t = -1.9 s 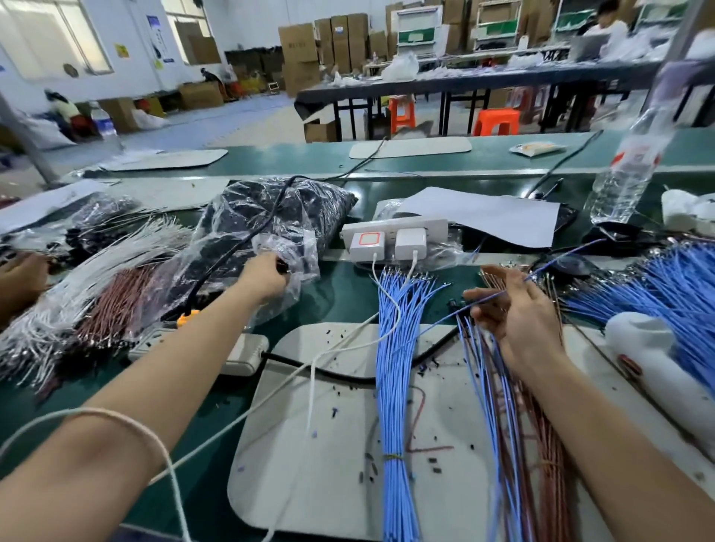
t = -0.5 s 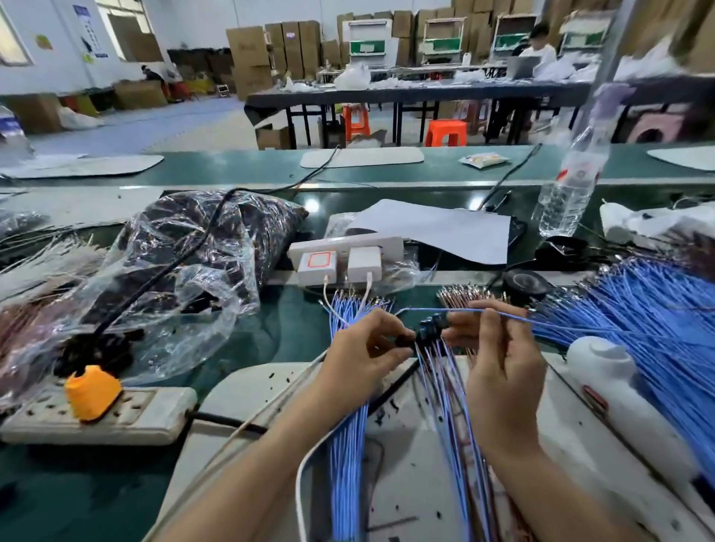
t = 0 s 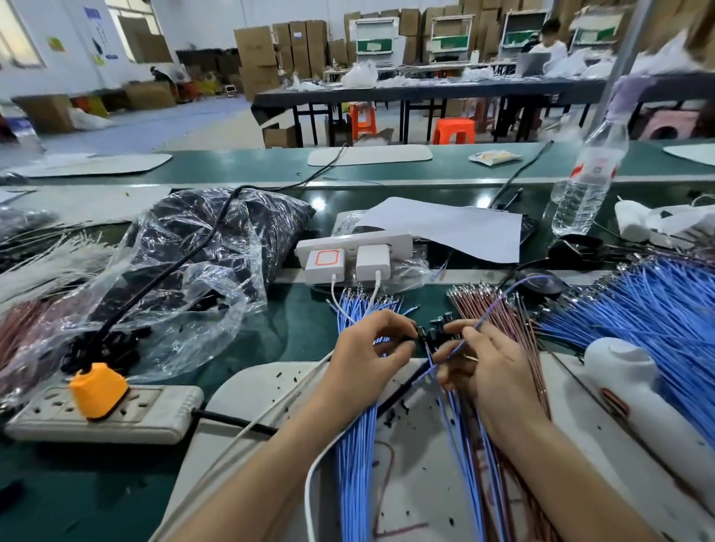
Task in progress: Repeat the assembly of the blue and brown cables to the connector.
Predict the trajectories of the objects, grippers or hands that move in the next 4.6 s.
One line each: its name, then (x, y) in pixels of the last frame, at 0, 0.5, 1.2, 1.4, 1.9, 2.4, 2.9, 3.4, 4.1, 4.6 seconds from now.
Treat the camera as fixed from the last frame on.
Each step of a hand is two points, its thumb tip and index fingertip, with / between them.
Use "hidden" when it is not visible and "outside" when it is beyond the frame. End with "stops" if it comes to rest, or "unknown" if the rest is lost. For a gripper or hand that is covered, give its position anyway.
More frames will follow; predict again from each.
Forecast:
black connector housing: (409, 338) (414, 341) (415, 346) (418, 348) (415, 341) (449, 317) (521, 311) (430, 335) (429, 341) (435, 341)
blue cable: (503, 295) (552, 307) (552, 355) (560, 362) (562, 397) (553, 341) (419, 292) (311, 351) stops
left hand: (407, 346)/(414, 336) (413, 352)/(422, 334) (408, 356)/(421, 336) (415, 355)/(423, 338) (424, 347)/(408, 327) (375, 329)/(403, 319) (306, 297)/(294, 283) (421, 340)/(430, 333) (415, 342)/(425, 332) (416, 344)/(428, 333)
right hand: (464, 329)/(446, 331) (471, 310)/(454, 309) (453, 319)/(429, 331) (449, 319)/(425, 328) (421, 337)/(413, 309) (453, 316)/(460, 309) (534, 299)/(543, 297) (418, 341)/(427, 324) (428, 351)/(419, 329) (432, 351)/(424, 329)

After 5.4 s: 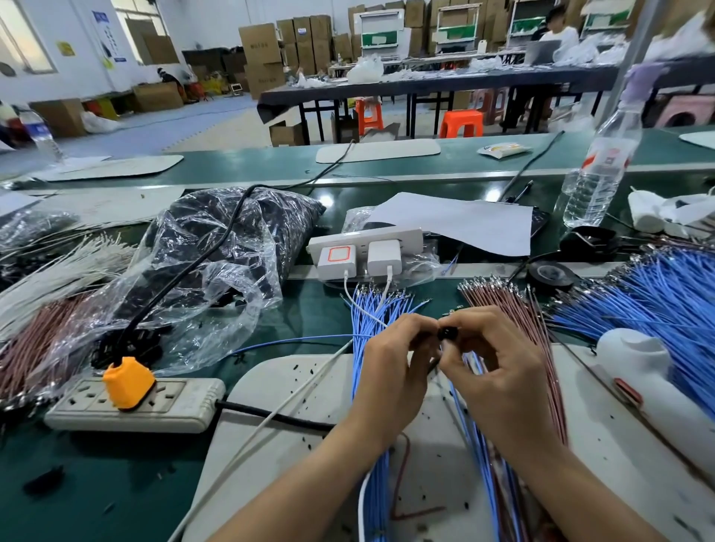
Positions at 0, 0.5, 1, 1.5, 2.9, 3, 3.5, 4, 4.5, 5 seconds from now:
black connector housing: (448, 333) (439, 324) (437, 323) (438, 324) (414, 313) (418, 319) (425, 327) (429, 330) stops
brown cable: hidden hidden hidden (517, 372) (525, 283) (539, 266) (584, 282) (591, 316) (593, 341) (579, 371)
left hand: (428, 335)/(438, 328) (436, 329)/(438, 310) (437, 331)/(441, 314) (439, 331)/(442, 316) (413, 326)/(422, 307) (419, 330)/(428, 313) (426, 336)/(437, 323) (429, 336)/(438, 322) (433, 338)/(442, 318) (435, 333)/(447, 316)
right hand: (447, 340)/(438, 324) (501, 307)/(500, 304) (480, 349)/(503, 354) (490, 348)/(499, 358) (517, 293)/(493, 287) (525, 284)/(499, 276) (518, 280)/(492, 276) (506, 288)/(479, 280) (492, 294)/(467, 285) (444, 326)/(437, 294)

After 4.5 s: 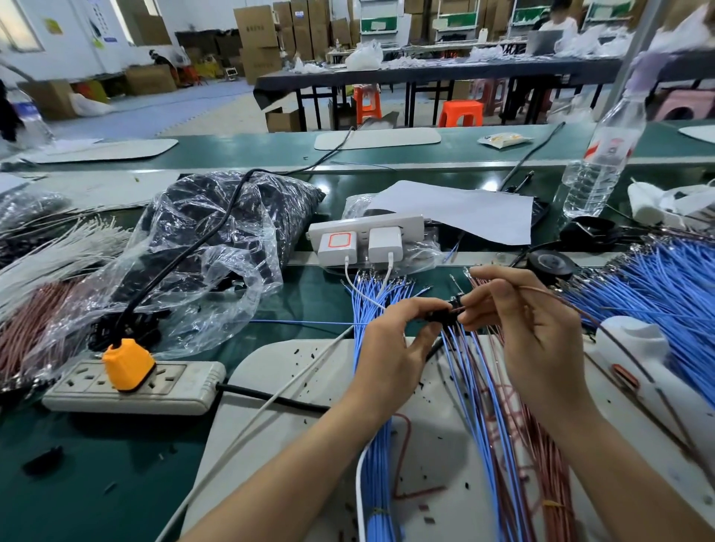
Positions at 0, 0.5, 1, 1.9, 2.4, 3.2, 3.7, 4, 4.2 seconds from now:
black connector housing: (439, 316) (438, 315) (422, 297) (398, 294) (448, 316) (453, 324) (454, 329) (453, 325) (447, 319)
blue cable: (338, 324) (338, 329) (332, 338) (325, 337) (338, 328) (342, 318) stops
brown cable: (598, 324) (581, 355) (440, 373) (426, 429) (459, 425) stops
left hand: (435, 323)/(445, 303) (438, 318)/(450, 301) (419, 303)/(427, 295) (394, 295)/(408, 278) (446, 321)/(450, 297) (451, 328)/(452, 310) (452, 332)/(451, 315) (453, 328)/(451, 311) (444, 322)/(445, 307)
right hand: (498, 278)/(473, 269) (448, 310)/(441, 279) (424, 347)/(428, 316) (405, 430)/(418, 440) (440, 333)/(440, 325) (441, 333)/(458, 329) (443, 335)/(458, 338) (437, 333)/(446, 322) (435, 330)/(445, 322)

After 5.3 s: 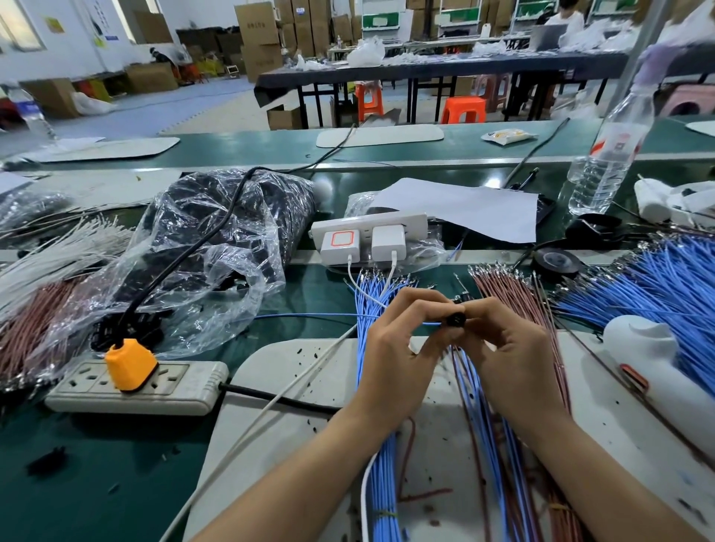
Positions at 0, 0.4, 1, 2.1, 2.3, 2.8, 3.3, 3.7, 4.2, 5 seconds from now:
black connector housing: (455, 320) (456, 323) (458, 326) (414, 293) (410, 291) (418, 297) (443, 315) (448, 320) (456, 331) (461, 335)
blue cable: (346, 315) (347, 315) (350, 312) (343, 306) (341, 306) (343, 306) (346, 304) (348, 308) (346, 340) (348, 344)
brown cable: (469, 422) (471, 424) (471, 427) (451, 394) (450, 394) (455, 404) (460, 408) (462, 413) (469, 406) (468, 404)
small metal insert: hidden hidden hidden hidden hidden (445, 262) (460, 314) (467, 315) (474, 331) hidden
left hand: (449, 323)/(451, 307) (451, 326)/(451, 311) (457, 329)/(458, 316) (421, 300)/(423, 285) (417, 297)/(420, 285) (424, 306)/(429, 289) (443, 324)/(452, 303) (448, 328)/(457, 307) (472, 336)/(466, 313) (468, 339)/(461, 326)
right hand: (448, 329)/(448, 315) (446, 333)/(445, 320) (449, 335)/(439, 320) (399, 268)/(400, 267) (400, 264)/(394, 266) (446, 265)/(445, 261) (464, 318)/(464, 307) (473, 314)/(471, 312) (476, 319)/(473, 332) (478, 323)/(474, 345)

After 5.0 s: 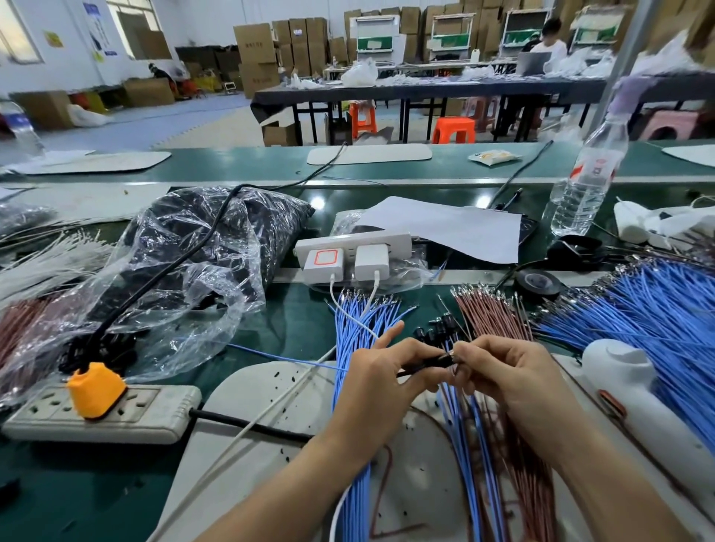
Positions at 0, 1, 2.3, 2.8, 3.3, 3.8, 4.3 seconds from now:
blue cable: (328, 367) (333, 348) (461, 453) stops
brown cable: (446, 434) (419, 469) hidden hidden hidden hidden hidden
left hand: (447, 365)/(440, 351) (442, 354)/(458, 340) (217, 316)/(224, 316) (270, 289)/(280, 300) (358, 335)/(345, 330) (347, 335)/(345, 330) (362, 328)/(349, 326)
right hand: (455, 350)/(451, 371) (449, 343)/(425, 347) (450, 345)/(459, 335) (467, 350)/(466, 313) (467, 350)/(459, 322) stops

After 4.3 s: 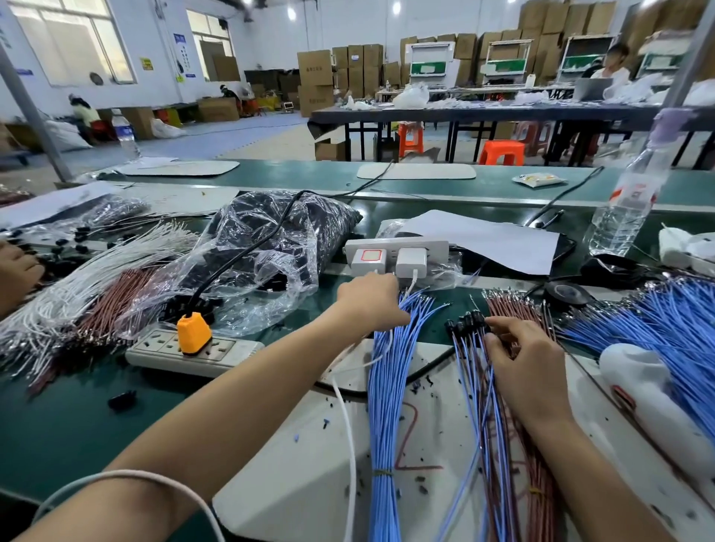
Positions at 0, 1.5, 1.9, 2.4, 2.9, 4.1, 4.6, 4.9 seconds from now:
black connector housing: hidden (397, 314) (406, 325) (410, 332) (415, 335) (516, 315) (417, 320) (413, 325)
blue cable: hidden (466, 295) (482, 287) (478, 285) (469, 284) (427, 287) (342, 287) (341, 286)
left hand: (399, 312)/(388, 309) (403, 322)/(408, 296) (410, 334)/(416, 318) (417, 339)/(414, 327) (419, 344)/(418, 329) (326, 285)/(313, 277) (407, 325)/(412, 304) (406, 328)/(406, 320)
right hand: (490, 333)/(485, 317) (451, 301)/(431, 308) (461, 295)/(438, 301) (449, 301)/(425, 309) (429, 300)/(410, 307) (526, 299)/(539, 298) (404, 322)/(413, 304) (401, 328)/(405, 312)

